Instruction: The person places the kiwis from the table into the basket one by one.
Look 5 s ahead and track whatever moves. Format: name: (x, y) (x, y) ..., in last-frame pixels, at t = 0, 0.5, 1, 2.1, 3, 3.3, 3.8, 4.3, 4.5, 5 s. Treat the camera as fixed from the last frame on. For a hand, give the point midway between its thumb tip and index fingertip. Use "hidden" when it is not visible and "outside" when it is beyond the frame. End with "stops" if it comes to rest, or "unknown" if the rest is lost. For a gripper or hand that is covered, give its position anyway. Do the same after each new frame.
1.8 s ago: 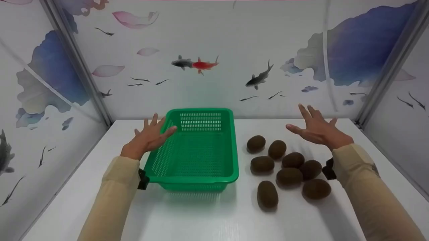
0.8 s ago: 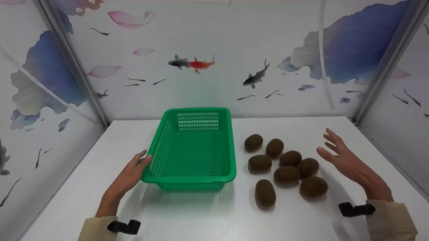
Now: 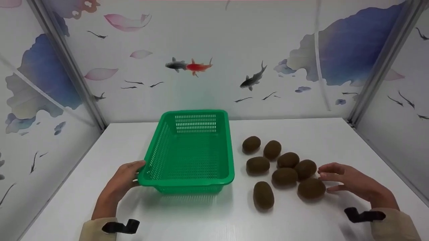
brown kiwi: (311, 189) (310, 190) (310, 190) (304, 175) (287, 145) (277, 136) (261, 126) (240, 123) (234, 123) (217, 122)
right hand: (322, 173) (318, 182) (317, 185) (311, 173) (293, 144) (284, 134) (268, 124) (248, 120) (242, 121) (227, 120)

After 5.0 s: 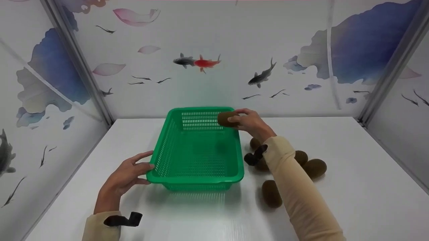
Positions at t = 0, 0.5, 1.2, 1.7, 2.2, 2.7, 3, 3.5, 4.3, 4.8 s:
brown kiwi: (228, 119) (211, 121) (210, 131) (200, 134) stops
right hand: (235, 117) (219, 119) (217, 130) (214, 122) (221, 100) (250, 69) (268, 70) (298, 93) (313, 134) (318, 151)

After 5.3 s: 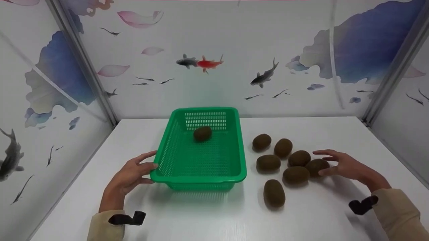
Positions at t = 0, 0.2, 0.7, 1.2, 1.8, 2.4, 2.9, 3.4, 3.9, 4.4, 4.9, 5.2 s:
brown kiwi: (318, 167) (318, 169) (319, 169) (322, 163) (319, 152) (310, 143) (302, 137) (292, 127) (277, 120) (266, 115) (249, 114) (238, 114)
right hand: (317, 163) (316, 165) (318, 168) (321, 162) (319, 152) (309, 143) (302, 137) (293, 127) (278, 119) (268, 115) (252, 113) (241, 114)

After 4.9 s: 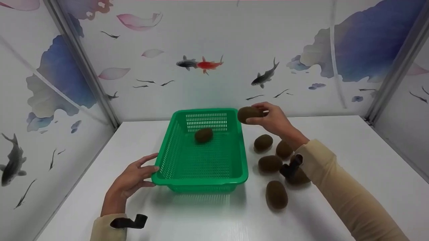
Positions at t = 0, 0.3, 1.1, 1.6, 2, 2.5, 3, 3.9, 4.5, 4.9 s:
brown kiwi: (250, 115) (239, 116) (219, 122) (216, 129) (214, 134) (217, 140) (221, 139) stops
right hand: (253, 114) (242, 115) (224, 120) (220, 128) (219, 133) (219, 135) (225, 120) (255, 117) (279, 129) (293, 137)

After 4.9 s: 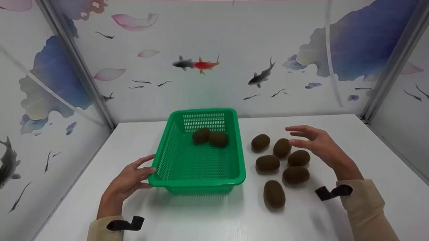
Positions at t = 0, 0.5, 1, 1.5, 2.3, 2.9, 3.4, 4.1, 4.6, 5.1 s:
brown kiwi: (298, 158) (298, 158) (298, 158) (298, 159) (300, 159) (297, 151) (292, 144) (283, 131) (272, 121) (257, 119)
right hand: (290, 136) (301, 144) (304, 151) (302, 155) (300, 155) (298, 148) (293, 141) (286, 127) (275, 118) (259, 116)

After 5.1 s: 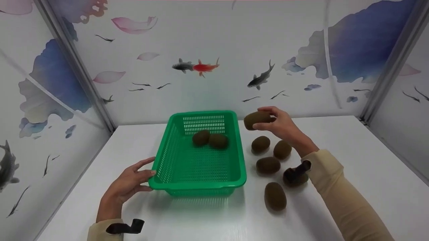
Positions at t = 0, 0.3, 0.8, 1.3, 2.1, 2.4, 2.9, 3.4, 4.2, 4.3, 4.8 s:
brown kiwi: (257, 120) (249, 120) (232, 121) (221, 126) (210, 130) (208, 138) (209, 145) (220, 155) stops
right hand: (259, 118) (251, 118) (235, 120) (225, 126) (215, 129) (215, 137) (217, 143) (216, 131) (230, 122) (236, 124) (262, 135)

